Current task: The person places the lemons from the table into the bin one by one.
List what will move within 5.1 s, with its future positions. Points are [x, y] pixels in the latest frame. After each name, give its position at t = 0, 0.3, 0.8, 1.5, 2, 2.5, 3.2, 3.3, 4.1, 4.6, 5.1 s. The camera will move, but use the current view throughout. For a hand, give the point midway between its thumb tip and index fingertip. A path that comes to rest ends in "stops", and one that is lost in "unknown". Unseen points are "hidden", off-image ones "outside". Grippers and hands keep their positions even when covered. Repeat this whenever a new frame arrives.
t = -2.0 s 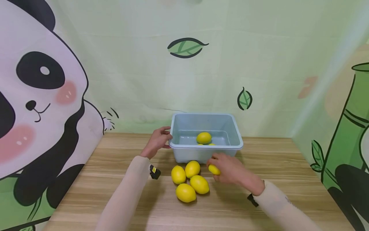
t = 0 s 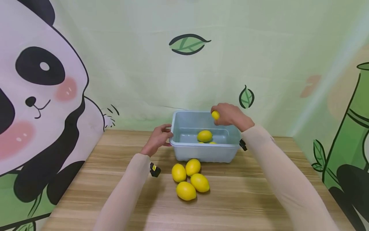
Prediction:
yellow lemon: [216, 116] [216, 114] [217, 117] [219, 139] stops
right hand: [210, 119] [210, 118] [212, 120] [213, 125] [210, 123] [212, 122] [225, 122] [228, 121] [235, 128] [233, 129] [232, 129]

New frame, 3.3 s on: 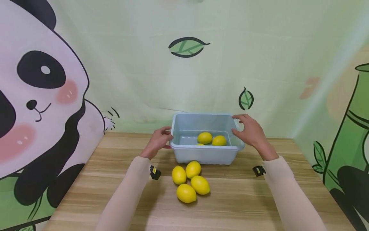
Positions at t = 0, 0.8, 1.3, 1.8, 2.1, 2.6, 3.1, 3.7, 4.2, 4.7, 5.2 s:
yellow lemon: [186, 194] [186, 194] [186, 194] [186, 194] [186, 194] [186, 194] [186, 194] [186, 194] [188, 194] [186, 202] [192, 187]
yellow lemon: [200, 185] [200, 185] [200, 185] [200, 185] [200, 185] [200, 185] [200, 185] [200, 185] [200, 185] [196, 186] [191, 201]
left hand: [172, 130] [172, 130] [172, 131] [171, 130] [169, 128] [170, 132] [178, 145] [189, 174] [191, 193] [188, 198] [195, 182]
right hand: [227, 123] [235, 129] [233, 131] stops

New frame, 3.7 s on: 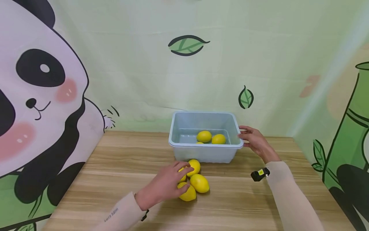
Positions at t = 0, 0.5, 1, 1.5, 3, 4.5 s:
yellow lemon: [187, 192] [188, 193] [186, 201] [192, 186] [187, 130] [194, 116]
yellow lemon: [199, 184] [199, 184] [196, 185] [189, 199] stops
left hand: [189, 172] [191, 191] [187, 196] [195, 181] [189, 129] [194, 119]

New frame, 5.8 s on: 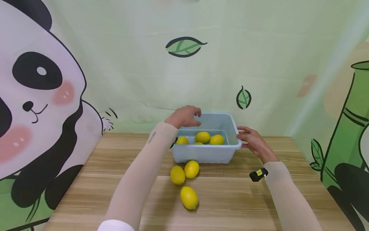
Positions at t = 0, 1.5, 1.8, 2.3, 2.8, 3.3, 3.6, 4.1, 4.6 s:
yellow lemon: [189, 198] [189, 198] [189, 198] [189, 198] [190, 202] [189, 201] [189, 200] [188, 195] [187, 179]
left hand: [197, 121] [199, 158] [199, 173] [195, 194] [192, 201] [191, 200] [190, 198] [190, 193] [189, 178]

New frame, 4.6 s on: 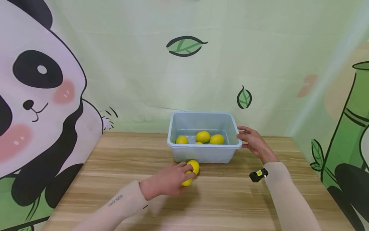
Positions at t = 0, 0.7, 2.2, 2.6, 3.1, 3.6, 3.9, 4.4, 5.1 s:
yellow lemon: [187, 179] [187, 157] [190, 116] [192, 114] [195, 114] [190, 128] [195, 137] stops
left hand: [189, 177] [190, 156] [191, 119] [192, 117] [195, 117] [195, 118] [196, 116] [196, 115] [193, 126]

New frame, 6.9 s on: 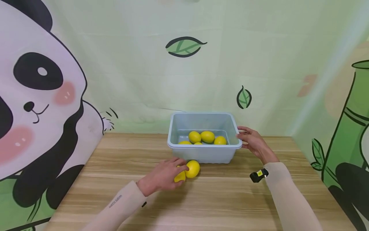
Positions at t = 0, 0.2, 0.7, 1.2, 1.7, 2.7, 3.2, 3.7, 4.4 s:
yellow lemon: [179, 176] [180, 176] [178, 181] [179, 182] [184, 160] [182, 127] [183, 118] [187, 113] [189, 115]
left hand: [184, 171] [183, 172] [181, 179] [180, 179] [186, 159] [184, 128] [184, 121] [188, 117] [190, 119]

